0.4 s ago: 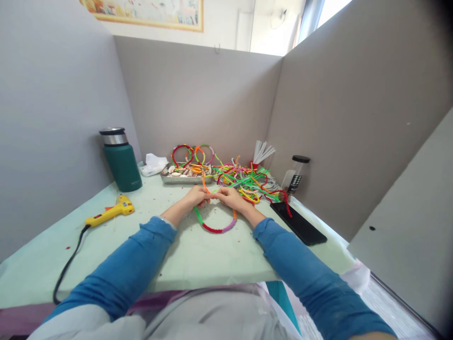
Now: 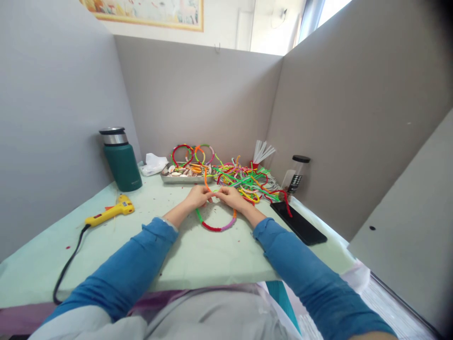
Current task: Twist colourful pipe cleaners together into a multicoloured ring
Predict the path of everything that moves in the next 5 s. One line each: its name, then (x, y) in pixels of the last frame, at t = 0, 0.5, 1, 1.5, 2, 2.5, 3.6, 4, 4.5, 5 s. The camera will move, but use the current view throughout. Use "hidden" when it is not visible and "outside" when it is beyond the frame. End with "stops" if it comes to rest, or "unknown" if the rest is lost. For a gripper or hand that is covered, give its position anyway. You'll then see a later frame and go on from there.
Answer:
orange pipe cleaner: (207, 186) (208, 192) (208, 188) (211, 188) (214, 191) (214, 192) (211, 201) (211, 200) stops

